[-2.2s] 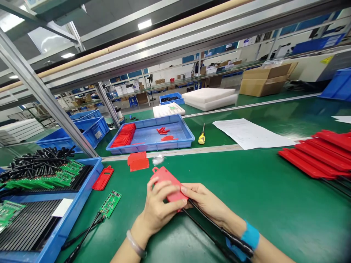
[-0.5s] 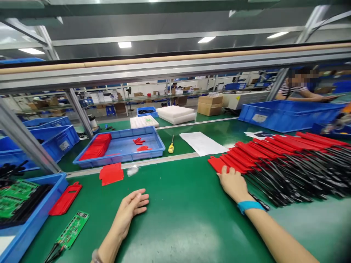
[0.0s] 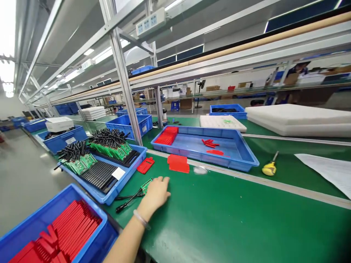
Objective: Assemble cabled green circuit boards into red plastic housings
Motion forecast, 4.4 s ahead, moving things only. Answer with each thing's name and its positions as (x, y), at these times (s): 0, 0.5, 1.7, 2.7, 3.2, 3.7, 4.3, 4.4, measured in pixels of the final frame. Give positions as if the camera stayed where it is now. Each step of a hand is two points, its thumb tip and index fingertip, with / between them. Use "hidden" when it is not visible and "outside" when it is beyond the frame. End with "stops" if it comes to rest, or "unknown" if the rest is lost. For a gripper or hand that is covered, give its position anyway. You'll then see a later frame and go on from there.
green circuit board with cables: (147, 187) (202, 202) (213, 183) (209, 191) (207, 195) (215, 201) (199, 193) (200, 194)
red housing shell with loop: (145, 166) (145, 166) (172, 173) (201, 194) (201, 195) (210, 204) (193, 193) (194, 194)
left hand: (171, 194)/(172, 180) (190, 203)/(189, 191) (173, 166)/(173, 163) (214, 196)/(195, 174) (205, 187)/(194, 175) (216, 198)/(210, 182) (197, 186)/(191, 172) (193, 181)/(190, 173)

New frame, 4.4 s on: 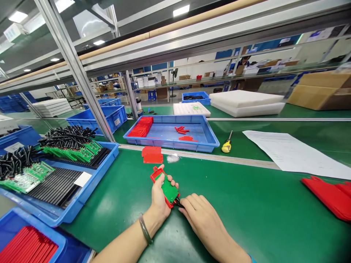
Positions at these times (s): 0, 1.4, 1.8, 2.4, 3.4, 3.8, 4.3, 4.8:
green circuit board with cables: (167, 188) (168, 187) (169, 189) (172, 192) (179, 183) (184, 189) (186, 193) (193, 203)
red housing shell with loop: (165, 186) (166, 185) (168, 187) (173, 189) (179, 181) (184, 187) (187, 191) (195, 200)
left hand: (164, 174)/(161, 165) (162, 173)/(163, 162) (164, 174)/(166, 162) (171, 180)/(174, 164) (188, 194)/(185, 188) (193, 203)/(189, 187) (188, 189)/(192, 187) (199, 201)/(199, 199)
right hand: (183, 206)/(182, 211) (182, 200)/(182, 207) (186, 202)/(185, 210) (186, 197)/(183, 202) (186, 199)/(186, 195) (187, 198)/(191, 202) (193, 190)/(191, 188) (197, 186)/(191, 185)

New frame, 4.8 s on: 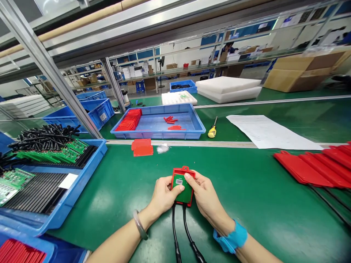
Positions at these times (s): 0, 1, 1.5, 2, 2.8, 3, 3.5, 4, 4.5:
green circuit board with cables: (182, 188) (174, 194) (173, 196) (171, 197) (184, 173) (185, 175) (190, 175) (190, 178) (186, 170)
red housing shell with loop: (183, 186) (173, 192) (172, 191) (170, 191) (184, 172) (185, 172) (190, 173) (191, 176) (186, 169)
left hand: (187, 186)/(187, 184) (175, 177)/(178, 175) unknown
right hand: (185, 173)/(180, 173) (175, 183)/(173, 193) unknown

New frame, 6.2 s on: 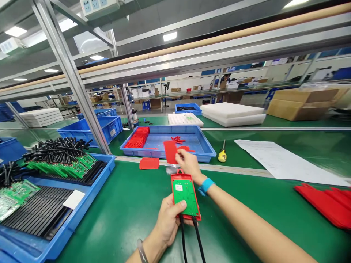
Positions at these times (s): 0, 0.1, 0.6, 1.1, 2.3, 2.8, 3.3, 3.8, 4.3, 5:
red housing shell with loop: (185, 195) (186, 195) (190, 202) (192, 204) (202, 222) (196, 219) (195, 222) (198, 219) (193, 220) (195, 202)
flat red housing lid: (172, 152) (189, 154) (193, 201) (193, 203) (205, 219) (200, 218) (199, 220) (201, 218) (196, 219) (199, 203)
left hand: (188, 201)/(191, 198) (188, 200)/(191, 198) (179, 194)/(196, 202) (190, 202)/(198, 203) (205, 240)/(215, 234) (197, 222)/(192, 216) (205, 228)/(197, 221) (203, 220)/(199, 220) (190, 212)/(186, 211) (200, 235)/(192, 200)
right hand: (177, 155)/(174, 155) (194, 157)/(191, 152) (202, 204)/(196, 191) (201, 206)/(199, 192) (200, 211)/(199, 217) (207, 231)/(200, 211) (206, 216)/(212, 228) (208, 219)/(216, 232) (200, 221)/(205, 219) (209, 210)/(193, 199)

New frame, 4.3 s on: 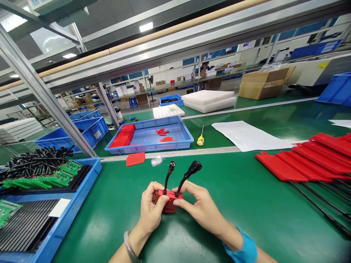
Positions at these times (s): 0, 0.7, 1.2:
red housing shell with loop: (169, 201) (170, 185) (165, 196)
flat red housing lid: (169, 199) (170, 185) (165, 196)
left hand: (166, 194)/(164, 194) (175, 211)/(167, 184) (161, 186)/(163, 179)
right hand: (174, 200)/(178, 198) (180, 189)/(169, 183) (173, 199)/(164, 190)

